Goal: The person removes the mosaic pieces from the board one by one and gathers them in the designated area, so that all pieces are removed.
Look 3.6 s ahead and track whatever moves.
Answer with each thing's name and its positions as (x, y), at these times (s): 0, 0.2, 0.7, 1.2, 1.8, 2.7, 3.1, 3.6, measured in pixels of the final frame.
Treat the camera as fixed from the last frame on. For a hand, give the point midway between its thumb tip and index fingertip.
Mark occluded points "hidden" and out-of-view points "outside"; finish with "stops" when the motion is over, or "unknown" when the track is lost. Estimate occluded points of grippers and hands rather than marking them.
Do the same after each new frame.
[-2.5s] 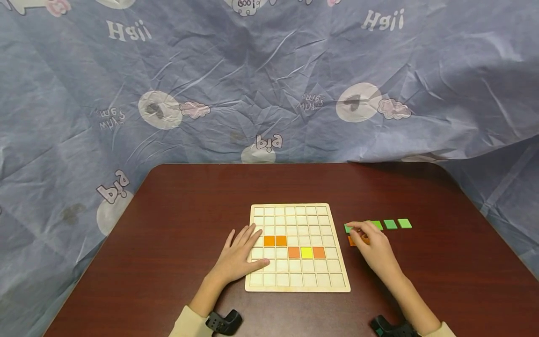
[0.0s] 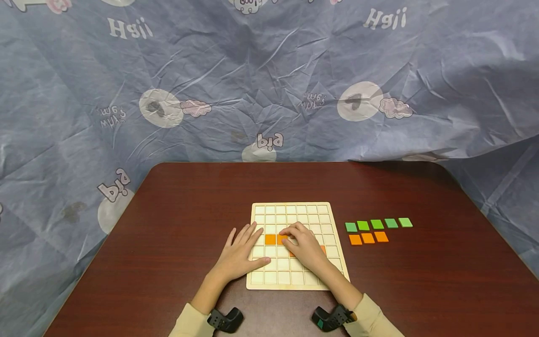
orange square tile: (282, 240) (282, 240) (282, 239) (282, 239) (283, 238) (380, 226) (395, 231) (398, 234)
right hand: (286, 239) (286, 239) (286, 239) (286, 239) (286, 236) (384, 222) (400, 227) (403, 230)

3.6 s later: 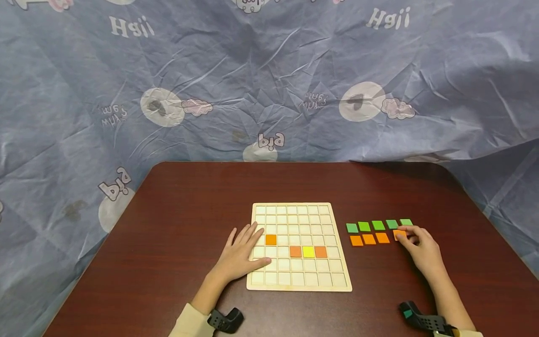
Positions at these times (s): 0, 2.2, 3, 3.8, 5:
right hand: (405, 231) (405, 232) (400, 229) (299, 234) (277, 239)

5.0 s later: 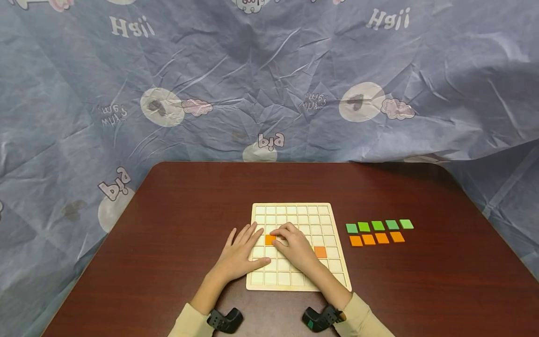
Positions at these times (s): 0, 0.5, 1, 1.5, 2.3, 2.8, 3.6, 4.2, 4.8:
orange square tile: (270, 240) (271, 240) (271, 239) (271, 240) (271, 238) (288, 233) (371, 230) (413, 232) (411, 236)
right hand: (277, 239) (277, 239) (276, 240) (277, 240) (277, 237) (295, 232) (377, 226) (421, 229) (418, 233)

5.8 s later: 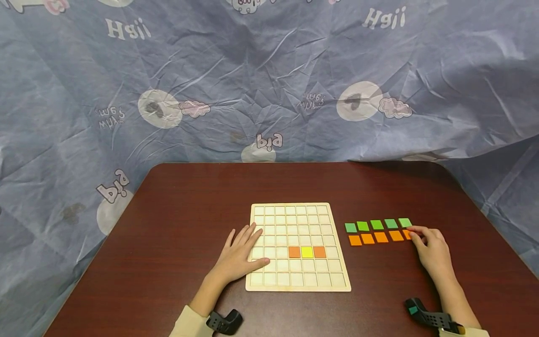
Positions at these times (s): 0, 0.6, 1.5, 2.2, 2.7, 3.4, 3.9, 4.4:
right hand: (417, 231) (412, 225) (331, 241) (324, 247) stops

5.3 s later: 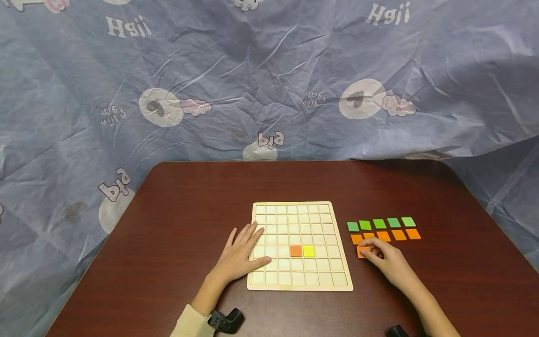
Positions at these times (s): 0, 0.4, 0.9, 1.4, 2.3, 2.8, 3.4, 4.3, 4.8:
right hand: (365, 249) (364, 251) (364, 251) (365, 250) (346, 241) (310, 243) (303, 248) stops

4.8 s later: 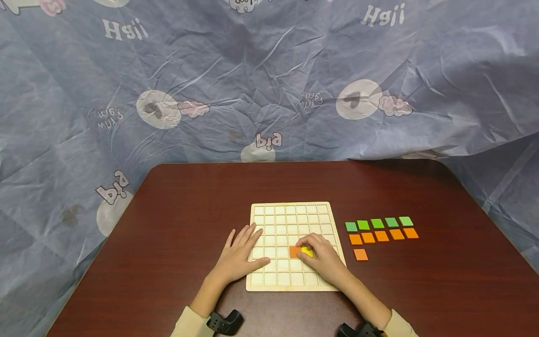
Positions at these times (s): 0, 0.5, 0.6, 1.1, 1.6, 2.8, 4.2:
yellow square tile: (307, 252) (308, 251) (308, 252) (308, 252) (307, 250) (309, 250) (374, 254)
right hand: (302, 253) (303, 252) (302, 252) (303, 251) (306, 251) (310, 251) (376, 253)

